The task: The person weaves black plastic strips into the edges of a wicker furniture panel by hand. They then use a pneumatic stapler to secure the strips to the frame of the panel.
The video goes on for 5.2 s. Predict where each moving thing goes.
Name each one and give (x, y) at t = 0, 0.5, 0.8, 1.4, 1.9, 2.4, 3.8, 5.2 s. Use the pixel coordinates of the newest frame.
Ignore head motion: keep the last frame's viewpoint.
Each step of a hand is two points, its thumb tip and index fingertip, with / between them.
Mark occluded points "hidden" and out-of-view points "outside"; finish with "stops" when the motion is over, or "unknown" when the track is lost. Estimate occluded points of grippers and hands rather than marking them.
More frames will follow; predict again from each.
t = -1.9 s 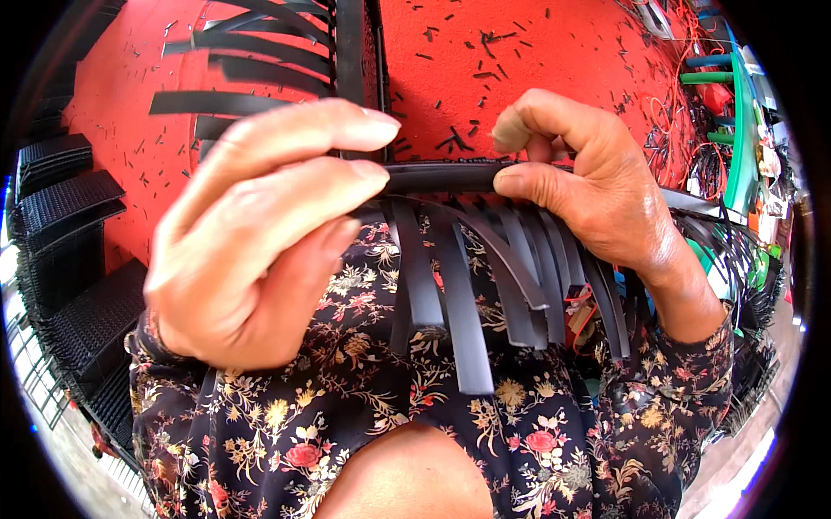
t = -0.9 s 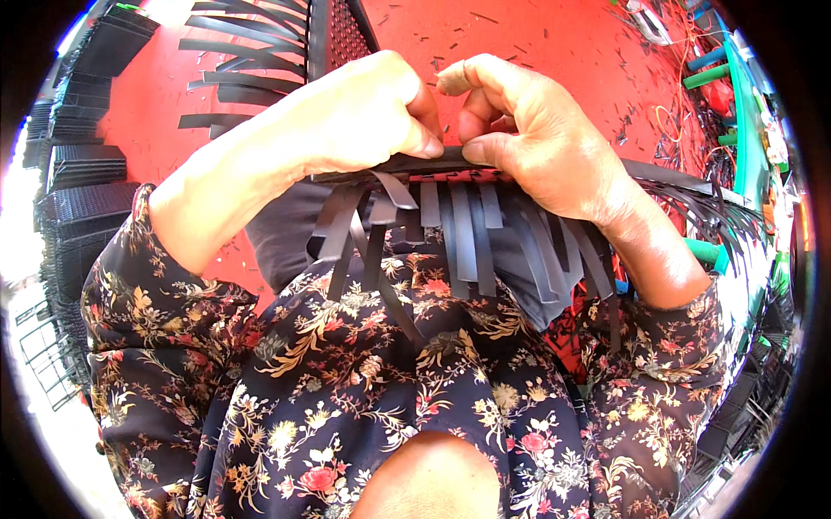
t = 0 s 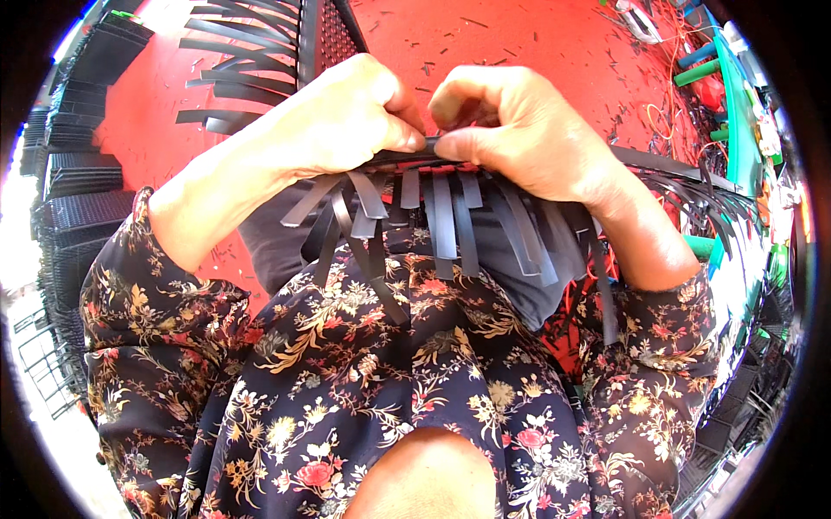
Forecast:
black woven wicker panel: (428, 153) (397, 163) (529, 133) (464, 128) (378, 138) (369, 143) (408, 118) (489, 212)
grey pneumatic stapler: hidden (624, 208) (624, 208) (624, 208) (569, 190) (560, 187) hidden (494, 286)
left hand: (409, 139)/(408, 134) (336, 114)/(342, 115) (298, 100)/(306, 104) (196, 132)/(196, 132) (61, 263)/(58, 240) (54, 270)/(51, 250) (343, 81)/(343, 58) (452, 251)/(446, 215)
right hand: (448, 143)/(442, 125) (603, 128)/(608, 94) (696, 358)/(695, 358) (562, 255)/(570, 255) (534, 192)/(533, 195) (523, 193)/(533, 177) unknown

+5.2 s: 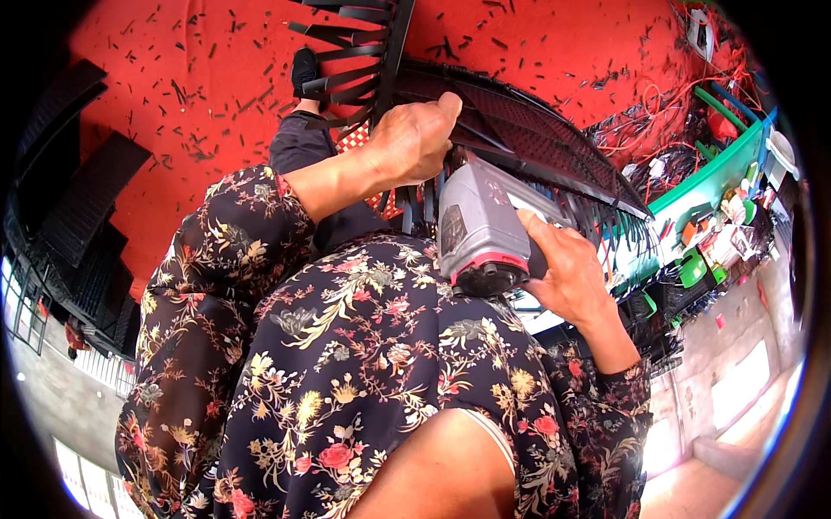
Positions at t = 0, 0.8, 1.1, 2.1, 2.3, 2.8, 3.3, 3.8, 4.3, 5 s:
black woven wicker panel: (487, 123) (500, 126) (495, 123) (482, 122) (454, 90) outside outside outside (497, 61) (519, 134)
grey pneumatic stapler: (493, 227) (491, 226) (491, 219) (554, 263) (547, 289) (545, 256) (611, 299) (593, 275) (589, 291) (589, 291)
left hand: (439, 140)/(447, 110) (443, 138)/(453, 110) (444, 137)/(454, 108) (389, 124)/(386, 116) (359, 67)/(360, 64) unknown
right hand: (523, 274)/(522, 211) (525, 261)/(521, 205) (523, 256)/(523, 210) (516, 287)/(528, 277) (518, 288)/(529, 281) (528, 244)/(535, 240) (601, 278)/(617, 287) (586, 265)/(592, 267) (646, 220)/(671, 234) (631, 220)/(634, 215)

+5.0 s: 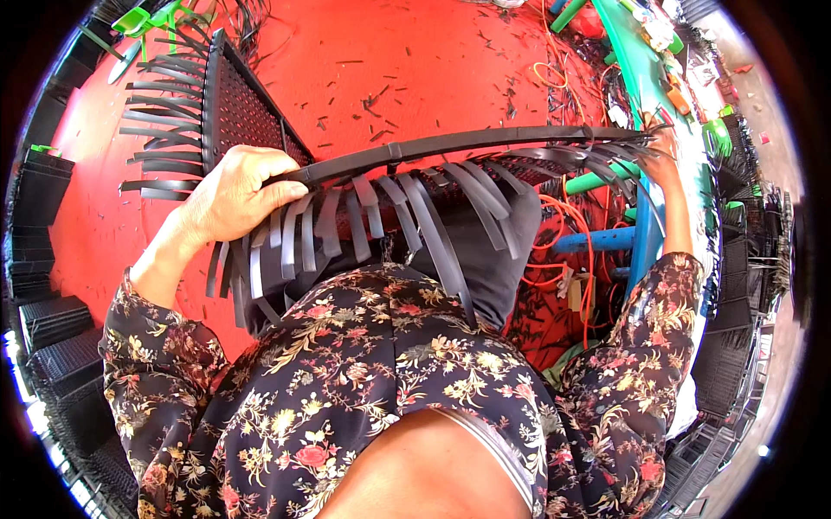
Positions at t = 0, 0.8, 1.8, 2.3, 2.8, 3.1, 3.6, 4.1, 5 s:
black woven wicker panel: (403, 162) (355, 121) (349, 175) (330, 168) (311, 171) (303, 180) (355, 165) (369, 169) (359, 171)
left hand: (298, 190)/(286, 181) (279, 119)/(280, 109) (264, 211)/(258, 193) (257, 211)/(250, 187) (252, 228)/(245, 204) (276, 286)/(274, 272) (289, 233)/(291, 218) (343, 243)/(336, 223) (324, 242)/(320, 218)
right hand: (637, 157)/(635, 150) (626, 212)/(637, 196) (599, 216)/(615, 199) (592, 232)/(611, 213) (585, 244)/(607, 220) (642, 236)/(660, 217) (537, 237)/(547, 205) (511, 250)/(524, 221) (508, 259)/(517, 228)

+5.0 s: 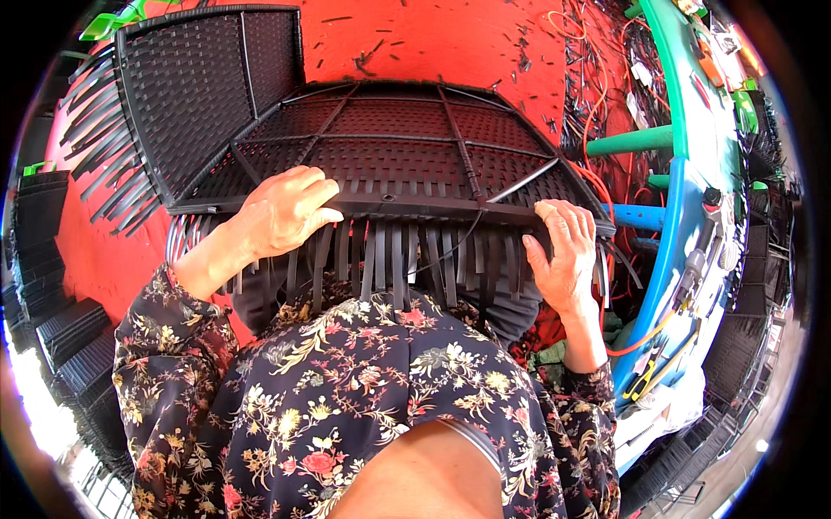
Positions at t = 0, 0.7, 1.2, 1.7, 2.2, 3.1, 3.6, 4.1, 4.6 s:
black woven wicker panel: (370, 145) (370, 146) (364, 157) (355, 152) (351, 147) (349, 135) (388, 143) (406, 131) (393, 128)
left hand: (336, 220)/(330, 194) (329, 229)/(322, 201) (290, 261)/(270, 235) (283, 239)/(263, 222) (282, 224)/(268, 213) (323, 184)/(301, 177) (320, 181)/(303, 175) (347, 162)/(355, 131) unknown
right hand: (531, 238)/(542, 207) (522, 244)/(535, 214) (478, 292)/(481, 256) (471, 286)/(467, 253) (467, 272)/(464, 238) (506, 224)/(509, 190) (582, 250)/(593, 233) (568, 285)/(575, 276) (633, 323)/(639, 316)

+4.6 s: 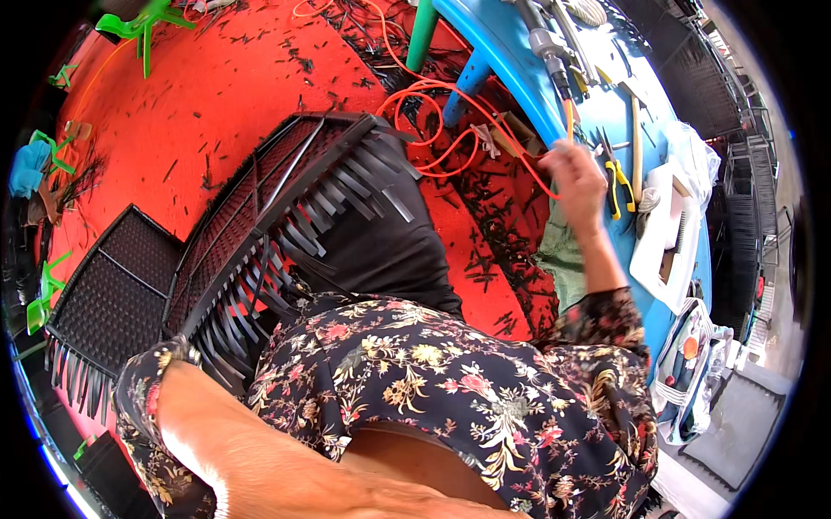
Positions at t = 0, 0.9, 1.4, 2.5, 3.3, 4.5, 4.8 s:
black woven wicker panel: (227, 221) (227, 221) (227, 221) (227, 221) (217, 271) (222, 247) (225, 238)
right hand: (552, 159)/(552, 147) (626, 156)/(625, 152) (620, 156)/(620, 142) (621, 149)/(620, 143) (286, 193)/(279, 197) (283, 234)/(272, 235) (420, 22)/(424, 9)

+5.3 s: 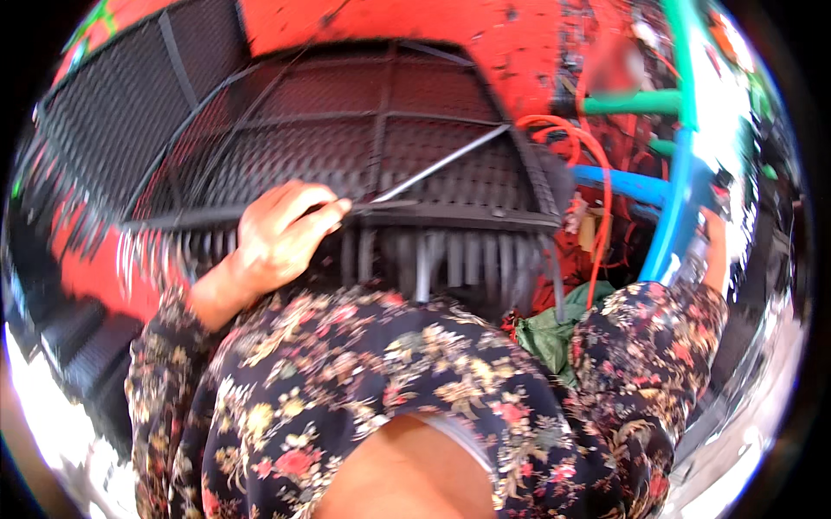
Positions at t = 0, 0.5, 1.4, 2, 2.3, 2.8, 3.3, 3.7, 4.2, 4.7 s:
black woven wicker panel: (305, 143) (292, 142) (308, 155) (311, 159) (309, 161) (311, 160) (313, 159) (311, 159) (323, 129) (320, 89)
grey pneumatic stapler: (708, 221) (746, 167) (537, 166) (508, 170) (503, 168) (505, 166) (488, 169) (488, 165) (600, 165) (691, 244)
left hand: (333, 223)/(343, 206) (351, 211)/(358, 199) (389, 229)/(397, 212) (394, 233)/(399, 217) (390, 234)/(397, 219) (386, 228)/(389, 215) (386, 230)/(386, 219) (377, 228)/(378, 211) (362, 208)/(371, 182) (307, 179)/(325, 164)
right hand: (696, 206)/(710, 216) (743, 177)/(741, 178) (595, 249)/(573, 209) (576, 243)/(546, 196) (574, 241)/(553, 209) (572, 240)/(567, 220) (566, 234)/(555, 215) (562, 221)/(524, 190) (625, 239)/(607, 194) (671, 256)/(700, 239)

